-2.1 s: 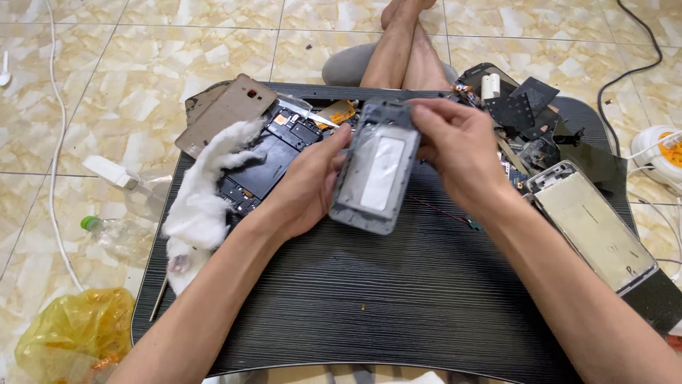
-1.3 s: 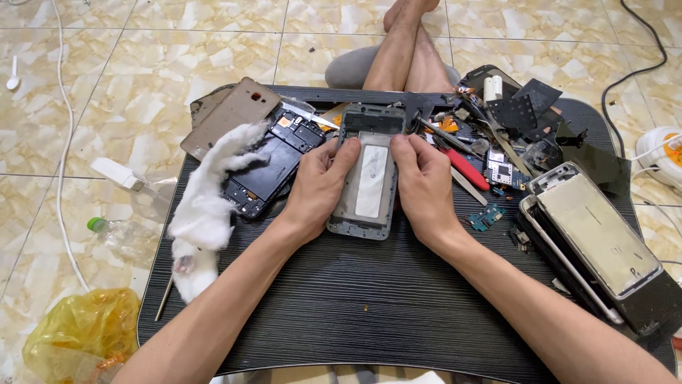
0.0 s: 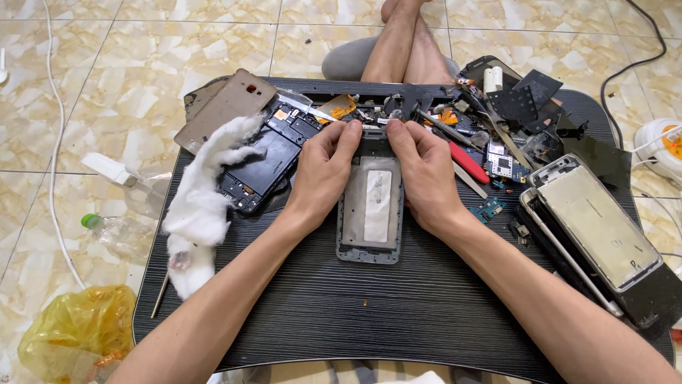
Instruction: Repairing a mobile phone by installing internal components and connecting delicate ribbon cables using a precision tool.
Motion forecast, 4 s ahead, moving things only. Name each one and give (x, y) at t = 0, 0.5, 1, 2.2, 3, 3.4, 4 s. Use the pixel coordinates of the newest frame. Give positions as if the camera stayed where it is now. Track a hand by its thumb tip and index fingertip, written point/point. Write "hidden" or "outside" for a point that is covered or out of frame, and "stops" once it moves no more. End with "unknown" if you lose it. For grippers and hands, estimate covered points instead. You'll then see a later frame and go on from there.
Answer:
gray phone frame with silver plate: (371, 196) (370, 206) (376, 185) (372, 154) (379, 154) (363, 188) (370, 189)
left hand: (360, 119)/(369, 142) (369, 130)/(371, 146) (331, 114)/(351, 120) (327, 104)/(331, 102) (348, 119)/(341, 124) (388, 145)/(383, 155) (371, 120)/(375, 120)
right hand: (394, 117)/(394, 149) (378, 132)/(378, 158) (379, 132)/(380, 157) (396, 133)/(409, 115) (426, 114)/(416, 121) (396, 132)/(392, 130) (394, 129)/(390, 145)

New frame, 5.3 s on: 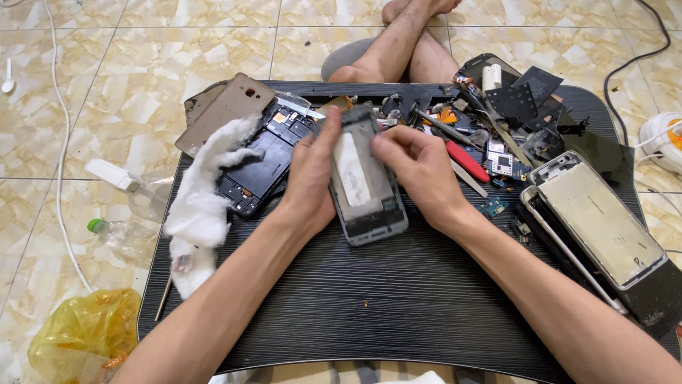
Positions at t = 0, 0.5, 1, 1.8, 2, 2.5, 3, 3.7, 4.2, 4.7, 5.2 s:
gray phone frame with silver plate: (361, 176) (355, 166) (355, 163) (357, 177) (358, 175) (351, 178) (367, 169) (353, 167) (344, 164) (337, 175) (365, 210)
left hand: (339, 103)/(361, 123) (318, 102)/(342, 108) (302, 105)/(338, 97) (362, 126)/(358, 120) (366, 119)/(362, 118) (369, 141)/(358, 140) (380, 125)/(389, 129) (358, 123)/(368, 125) (347, 124)/(360, 127) (335, 139)/(352, 130) (372, 175)/(392, 173)
right hand: (367, 137)/(367, 147) (365, 144)/(366, 153) (373, 171)/(377, 163) (373, 161)/(377, 184) (370, 158)/(368, 184) (433, 139)/(417, 158) (398, 122)/(376, 146) (399, 113)/(361, 129) (415, 123)/(363, 140) (428, 96)/(367, 122) (446, 108)/(388, 130)

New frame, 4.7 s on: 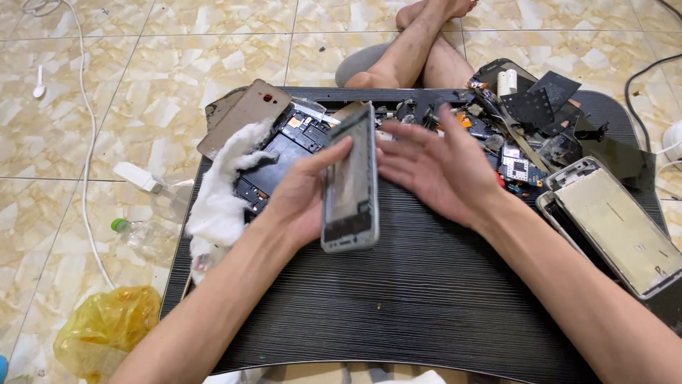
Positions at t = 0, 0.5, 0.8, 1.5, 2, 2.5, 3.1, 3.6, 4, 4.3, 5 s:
gray phone frame with silver plate: (351, 179) (378, 214) (374, 200) (371, 206) (369, 210) (372, 178) (385, 210) (393, 225) (366, 214) (371, 211) (393, 219)
left hand: (349, 144)/(366, 136) (385, 180)/(405, 178) (381, 167)/(398, 167) (391, 168)/(396, 166) (383, 170)/(393, 169) (370, 127)/(390, 133) (393, 157)/(411, 165) (391, 167)/(412, 172) (373, 179)/(369, 163) (380, 188)/(355, 137) (401, 199)/(373, 144)
right hand: (441, 104)/(381, 128) (459, 115)/(401, 136) (462, 116)/(409, 134) (426, 135)/(408, 135) (428, 140)/(405, 144) (410, 144)/(372, 157) (418, 135)/(398, 165) (436, 126)/(366, 146) (425, 147)/(404, 144) (450, 134)/(427, 137) (454, 152)/(444, 150)

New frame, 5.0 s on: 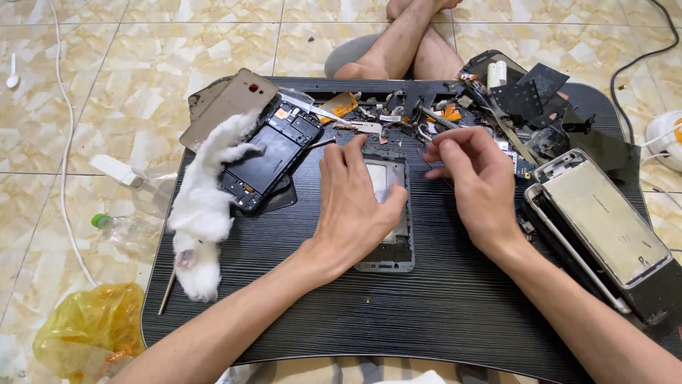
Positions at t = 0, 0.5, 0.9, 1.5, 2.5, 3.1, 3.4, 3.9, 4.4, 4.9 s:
gray precision screwdriver: (444, 122) (444, 122) (439, 120) (446, 113) (410, 114) (410, 119) (412, 119) (413, 122) (417, 118) (409, 136)
left hand: (391, 190)/(362, 135) (392, 193)/(360, 154) (391, 192)/(388, 164) (391, 190)/(387, 169) (371, 180)/(363, 155) (371, 175)/(352, 145) (367, 156)/(359, 137) (380, 148)/(368, 140) (365, 148)/(364, 146) (363, 148)/(361, 146)
right hand: (444, 143)/(435, 141) (461, 137)/(463, 127) (457, 127)/(463, 123) (480, 121)/(470, 113) (416, 115)/(430, 101) (404, 122)/(417, 110) (403, 123)/(418, 110) (410, 123)/(421, 113) (414, 119)/(428, 110) (425, 121)/(408, 98)

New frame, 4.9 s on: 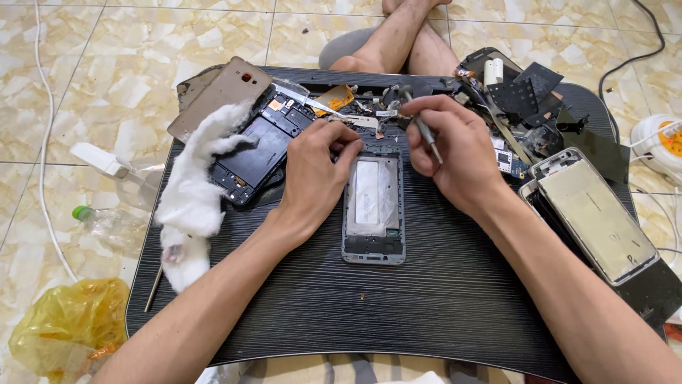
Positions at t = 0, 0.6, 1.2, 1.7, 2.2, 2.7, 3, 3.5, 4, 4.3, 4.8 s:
gray precision screwdriver: (423, 127) (380, 101) (376, 105) (377, 105) (377, 106) (406, 121) (422, 121) (433, 95) (423, 102) (424, 102) (418, 105)
left hand: (360, 143)/(359, 141) (358, 145)/(354, 145) (353, 143)/(350, 147) (350, 146)/(347, 147) (353, 146)/(348, 146) (352, 135)/(352, 138) (364, 138)/(364, 132) (367, 135)/(369, 126) (367, 136)/(369, 128) (369, 137)/(371, 131) (369, 139)/(372, 134)
right hand: (425, 116)/(408, 92) (371, 108)/(371, 108) (368, 119)/(366, 123) (369, 115)/(369, 116) (368, 117)/(369, 119) (402, 121)/(408, 90) (416, 132)/(408, 102) (420, 98)/(420, 80) (406, 104)/(436, 79) (405, 106)/(434, 82) (397, 114)/(426, 82)

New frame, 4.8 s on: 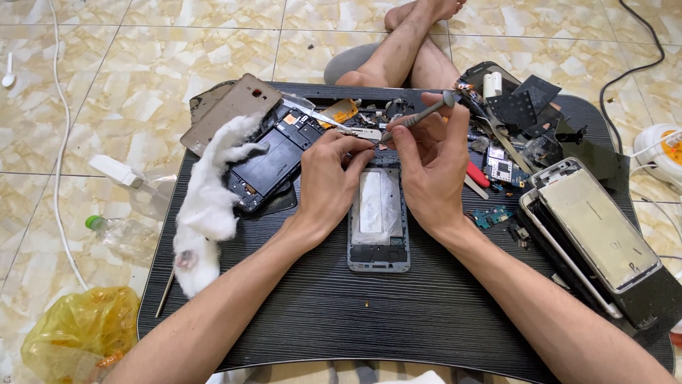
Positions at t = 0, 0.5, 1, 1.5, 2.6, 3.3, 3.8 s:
gray precision screwdriver: (418, 117) (416, 112) (417, 116) (412, 118) (397, 123) stops
left hand: (372, 150)/(375, 145) (381, 152)/(381, 144) (388, 165)/(375, 150) stops
right hand: (398, 126)/(426, 96) (396, 123)/(451, 68) (405, 124)/(444, 74) (400, 127)/(432, 77) (402, 131)/(406, 87) (388, 128)/(402, 87) (392, 125)/(413, 80)

